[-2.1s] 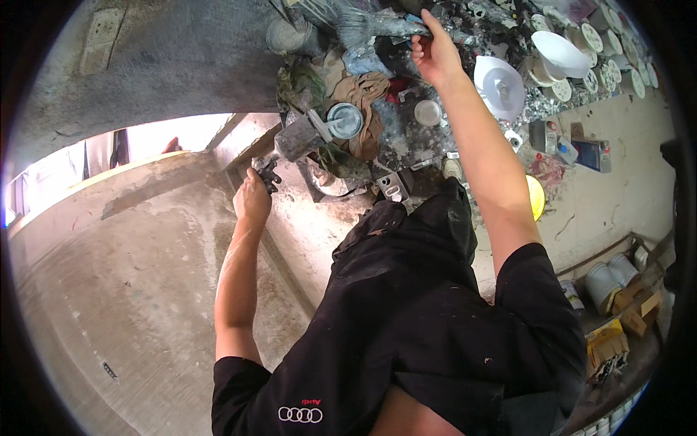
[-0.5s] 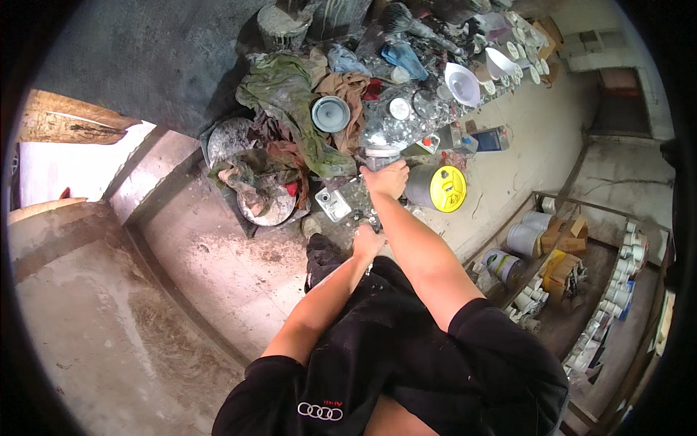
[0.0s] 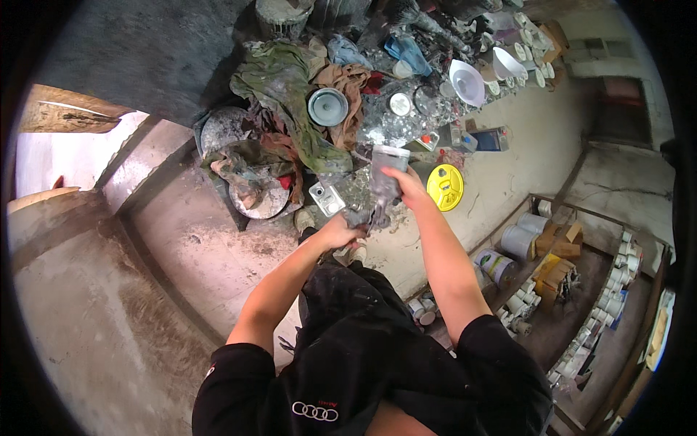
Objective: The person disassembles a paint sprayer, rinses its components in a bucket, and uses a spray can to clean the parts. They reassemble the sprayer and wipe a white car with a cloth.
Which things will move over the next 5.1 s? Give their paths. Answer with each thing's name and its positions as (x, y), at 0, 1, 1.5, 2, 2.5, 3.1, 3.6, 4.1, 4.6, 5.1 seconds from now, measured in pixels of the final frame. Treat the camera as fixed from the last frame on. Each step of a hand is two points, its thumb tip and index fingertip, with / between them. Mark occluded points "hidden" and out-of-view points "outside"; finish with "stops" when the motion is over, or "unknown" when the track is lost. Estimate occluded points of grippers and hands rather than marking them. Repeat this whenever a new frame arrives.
metal paint spray gun body: (364, 220) (367, 217) (372, 217) (328, 199) (329, 193) (321, 201) (358, 227) (363, 203) (378, 210) (353, 220)
translucent sprayer paint cup: (389, 171) (414, 156) (426, 155) (386, 119) (379, 115) stops
small paint filter insert: hidden hidden hidden hidden (341, 161) (331, 111) hidden hidden hidden hidden
left hand: (366, 233)/(365, 232) (362, 240)/(366, 235) (365, 242)/(368, 237) (333, 210)/(326, 215) (334, 204)/(328, 217) (326, 216)/(320, 224) (346, 228)/(350, 217) (352, 217)/(345, 205) (372, 217)/(373, 195) (362, 243)/(368, 239)
right hand: (387, 165)/(387, 159) (437, 173)/(402, 143) (453, 169)/(400, 140) (376, 126)/(387, 125) (347, 159)/(350, 157) (334, 108)/(338, 109) (388, 237)/(377, 219) (387, 211)/(381, 197) (397, 214)/(392, 197) (374, 215)/(371, 200)

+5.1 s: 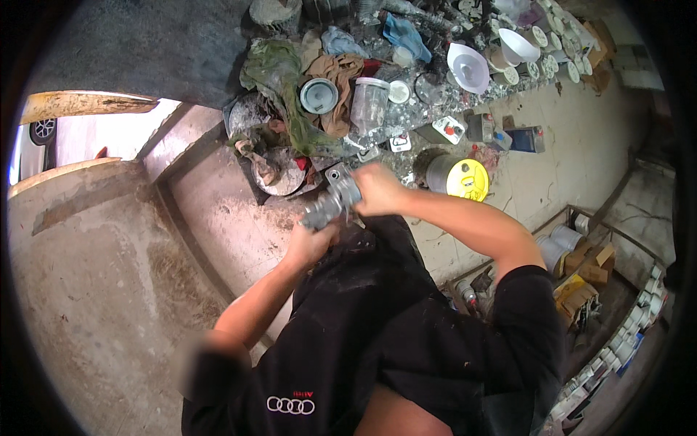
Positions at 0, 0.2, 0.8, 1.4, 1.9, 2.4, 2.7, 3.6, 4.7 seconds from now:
metal paint spray gun body: (331, 203) (309, 174) (322, 160) (330, 147) (290, 156) (252, 184) (193, 234) (111, 185) (79, 85)
spray gun air cap: hidden hidden (353, 147) (365, 141) (431, 91) hidden hidden hidden hidden
left hand: (335, 226)/(343, 222) (330, 196)/(333, 187) (333, 183)/(339, 170) (320, 164)/(343, 160) (308, 161)/(304, 169) (261, 190)/(262, 186) (198, 236)/(204, 235) (112, 186)/(115, 189) (80, 83)/(81, 86)
right hand: (354, 201)/(354, 186) (335, 165)/(328, 143) (346, 154)/(347, 149) (375, 146)/(370, 127) (427, 92)/(443, 83) (394, 196)/(397, 195) (325, 225)/(331, 222) (97, 108)/(103, 92) (118, 10)/(123, 8)

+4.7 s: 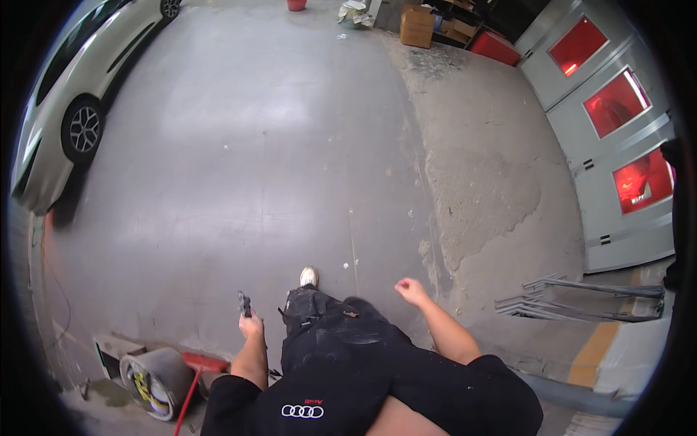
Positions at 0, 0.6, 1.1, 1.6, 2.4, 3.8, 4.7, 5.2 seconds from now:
metal paint spray gun body: (245, 305) (278, 140) (333, 76) (378, 35) (406, 19) (465, 50) (444, 65) (463, 78)
aerosol can with red straw: hidden hidden hidden hidden hidden (438, 27) (399, 2) (357, 26)
left hand: (252, 310)/(252, 314) (284, 143)/(275, 152) (333, 79)/(328, 81) (380, 37)/(377, 39) (410, 20)/(407, 21) (466, 51)/(468, 52) (445, 61)/(450, 68) (460, 73)/(462, 74)
right hand: (394, 288)/(397, 287) (420, 192)/(421, 196) (440, 141)/(440, 145) (452, 110)/(453, 116) (455, 33)/(457, 35) (439, 26)/(442, 24) outside/(391, 1) (358, 26)/(343, 28)

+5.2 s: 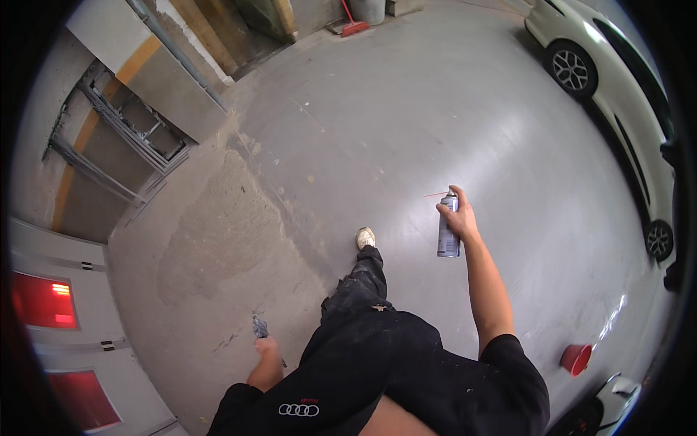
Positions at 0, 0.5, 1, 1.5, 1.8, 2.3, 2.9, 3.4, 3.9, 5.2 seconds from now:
metal paint spray gun body: (260, 328) (282, 177) (267, 132) (255, 73) (248, 50) (244, 23) (218, 27) (207, 39) (201, 41) (198, 47)
aerosol can with red straw: (449, 227) (404, 105) (373, 45) (389, 63) (341, 32) (269, 7) (230, 10) (212, 25) (198, 33) (185, 45)
left hand: (267, 336)/(265, 340) (288, 178)/(283, 185) (273, 129)/(270, 135) (259, 72)/(255, 75) (252, 48)/(249, 51) (247, 22)/(245, 24) (222, 25)/(222, 26) (210, 37)/(210, 37) (204, 39)/(203, 40) (199, 46)/(198, 48)
right hand: (441, 210)/(454, 191) (466, 233)/(468, 235) (363, 40)/(369, 35) (380, 61)/(387, 62) (333, 30)/(341, 28) (264, 5)/(267, 5) (226, 12)/(223, 11) (209, 28)/(205, 28) (197, 35)/(192, 36) (186, 45)/(182, 49)

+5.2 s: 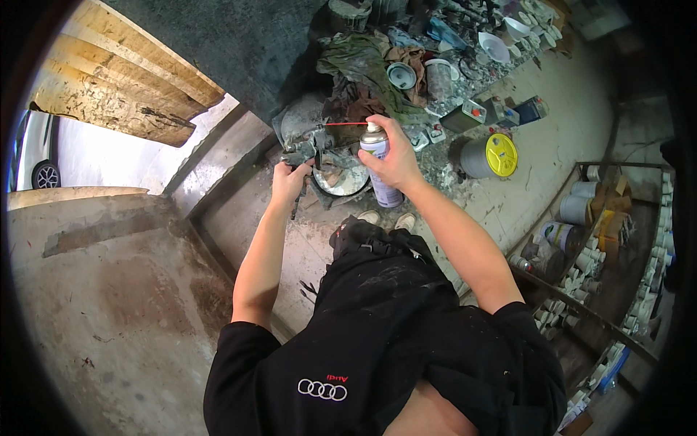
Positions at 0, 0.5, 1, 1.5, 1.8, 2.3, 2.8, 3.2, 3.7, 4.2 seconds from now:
metal paint spray gun body: (302, 154) (307, 146) (307, 142) (299, 135) (319, 133) (387, 121) (410, 61) (417, 65) stops
aerosol can with red straw: (381, 167) (384, 158) (383, 159) (395, 150) (408, 139) (459, 120) (505, 119) stops
left hand: (307, 168)/(311, 163) (307, 160)/(300, 146) (300, 167)/(296, 140) (305, 140)/(302, 145) (317, 136)/(330, 140) (374, 126)/(377, 126) (411, 72)/(401, 69) (416, 80)/(406, 75) (401, 89)/(396, 84) (389, 98)/(385, 95)
right hand: (362, 153)/(371, 121) (366, 145)/(374, 113) (364, 148)/(370, 115) (378, 137)/(385, 106) (390, 127)/(390, 99) (444, 108)/(442, 85) (497, 103)/(503, 87) (490, 103)/(495, 87) stops

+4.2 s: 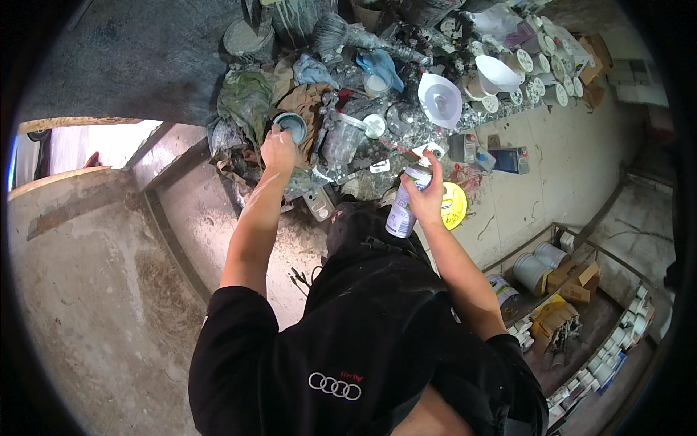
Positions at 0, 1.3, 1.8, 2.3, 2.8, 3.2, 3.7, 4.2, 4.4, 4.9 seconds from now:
translucent sprayer paint cup: (342, 140) (342, 140) (342, 140) (342, 140) (342, 140) (342, 140) (348, 139) (292, 133) (247, 141) (221, 169)
aerosol can with red straw: (408, 201) (330, 179) (337, 176) (395, 181) (407, 197) (411, 198) (421, 201) (461, 151) (392, 176) (346, 186)
small paint filter insert: hidden (270, 141) (273, 132) (326, 92) hidden hidden hidden hidden hidden hidden
left hand: (290, 142)/(288, 137) (271, 143)/(268, 132) (274, 135)/(275, 123) (324, 92)/(321, 90) (334, 87)/(331, 85) (332, 92)/(326, 84) (360, 151)/(322, 116) (292, 128)/(283, 128) (239, 137)/(245, 133) (210, 166)/(218, 156)
right hand: (403, 177)/(424, 155) (311, 168)/(315, 134) (318, 165)/(322, 132) (386, 161)/(404, 135) (401, 176)/(420, 155) (404, 178)/(424, 157) (415, 182)/(436, 158) (454, 138)/(480, 109) (373, 156)/(387, 117) (323, 174)/(326, 135)

